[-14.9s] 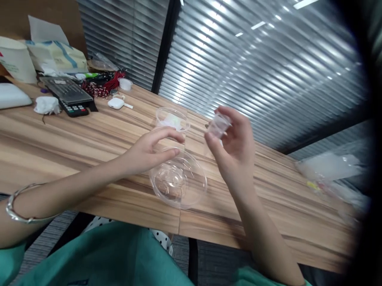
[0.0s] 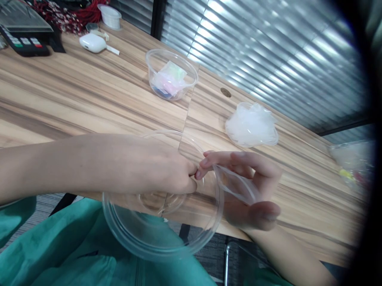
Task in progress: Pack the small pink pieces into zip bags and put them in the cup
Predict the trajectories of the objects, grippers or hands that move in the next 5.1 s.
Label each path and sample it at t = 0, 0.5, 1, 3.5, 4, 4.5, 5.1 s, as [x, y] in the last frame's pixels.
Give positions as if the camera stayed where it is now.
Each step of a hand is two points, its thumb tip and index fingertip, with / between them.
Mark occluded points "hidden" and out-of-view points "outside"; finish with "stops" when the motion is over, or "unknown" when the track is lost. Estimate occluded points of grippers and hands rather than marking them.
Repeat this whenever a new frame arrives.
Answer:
small clear zip bag: hidden hidden [232, 186] [213, 181] [203, 174] [199, 147] [212, 129]

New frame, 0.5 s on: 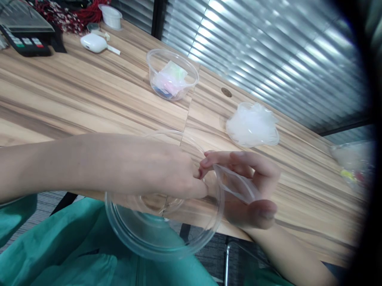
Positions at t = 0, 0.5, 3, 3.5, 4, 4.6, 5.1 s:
small clear zip bag: hidden [232, 185] [214, 181] [203, 174] [199, 147] [213, 129] [201, 149]
left hand: [186, 181]/[176, 192] [205, 187]/[211, 218] [170, 188]/[176, 196] unknown

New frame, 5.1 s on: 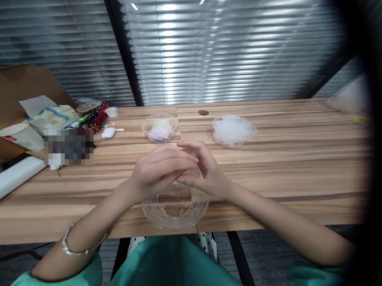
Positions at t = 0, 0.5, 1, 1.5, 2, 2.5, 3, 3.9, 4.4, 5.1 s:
small clear zip bag: [192, 172] [196, 167] [196, 170] [199, 171] [198, 162] [196, 163] [196, 167] [200, 163] [196, 166] [197, 168]
left hand: [187, 169]/[197, 171] [166, 166]/[171, 178] [161, 187]/[179, 177] [174, 186]/[183, 188] [178, 171]/[181, 173] [176, 159]/[179, 159] [183, 170]/[190, 169] [177, 181]/[184, 194] [177, 192]/[189, 205] [182, 195]/[188, 203]
right hand: [176, 184]/[179, 146] [190, 160]/[186, 144] [187, 168]/[181, 150] [190, 166]/[183, 152] [183, 162]/[187, 142] [180, 168]/[179, 145] [180, 174]/[174, 150] [187, 158]/[180, 143] [182, 164]/[176, 149] [183, 166]/[176, 151]

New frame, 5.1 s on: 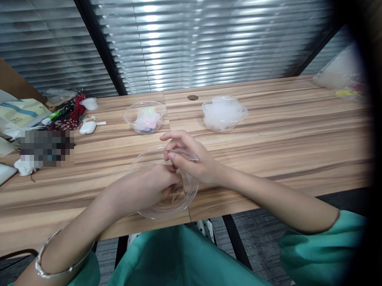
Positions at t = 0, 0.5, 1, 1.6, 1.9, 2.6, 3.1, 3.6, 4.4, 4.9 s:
left hand: [174, 187]/[180, 194] [172, 188]/[178, 197] [173, 188]/[177, 197] [173, 185]/[183, 190] [173, 186]/[187, 190] [168, 147]/[169, 147] [169, 153]/[178, 154] [172, 152]/[176, 153] [159, 159]/[163, 167] [167, 187]/[169, 193]
right hand: [169, 157]/[161, 141] [168, 158]/[159, 142] [169, 158]/[159, 142] [168, 158]/[160, 142] [168, 157]/[160, 141] [166, 172]/[158, 143] [166, 169]/[158, 141] [165, 168]/[157, 142] [168, 152]/[161, 141] [169, 158]/[159, 151]

